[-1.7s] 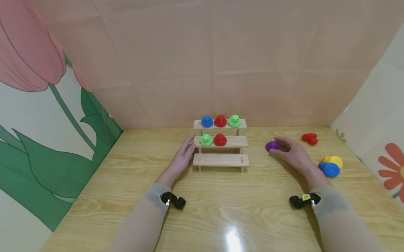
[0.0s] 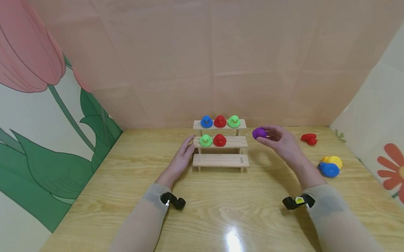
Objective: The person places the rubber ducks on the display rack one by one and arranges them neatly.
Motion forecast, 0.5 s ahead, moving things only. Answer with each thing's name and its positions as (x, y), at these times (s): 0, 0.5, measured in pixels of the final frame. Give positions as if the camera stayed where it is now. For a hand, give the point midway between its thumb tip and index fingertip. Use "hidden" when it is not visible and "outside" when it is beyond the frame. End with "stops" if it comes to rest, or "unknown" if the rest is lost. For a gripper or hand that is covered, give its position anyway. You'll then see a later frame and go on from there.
purple rubber duck: (259, 134) (248, 133)
right hand: (267, 132) (256, 133)

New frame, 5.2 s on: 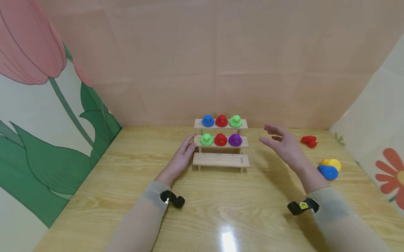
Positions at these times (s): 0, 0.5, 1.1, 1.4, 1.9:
right hand: (270, 131) (295, 125) (309, 126) (310, 127) (311, 131)

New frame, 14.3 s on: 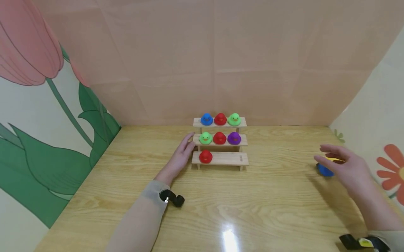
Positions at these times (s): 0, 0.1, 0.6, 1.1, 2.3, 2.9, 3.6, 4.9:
blue rubber duck: (326, 169) (326, 169) (327, 169) (320, 168) (312, 165) (311, 165) (311, 172) (305, 167)
right hand: (324, 151) (326, 152) (331, 157) (326, 160) (320, 162) (322, 165) (323, 163) (312, 163)

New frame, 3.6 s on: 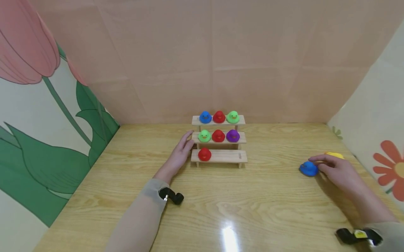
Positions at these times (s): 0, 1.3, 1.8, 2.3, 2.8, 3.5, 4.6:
blue rubber duck: (309, 169) (303, 164) (302, 163) (296, 158) (281, 152) (260, 149) (231, 153)
right hand: (321, 160) (310, 160) (309, 162) (304, 157) (292, 153) (270, 150) (240, 153)

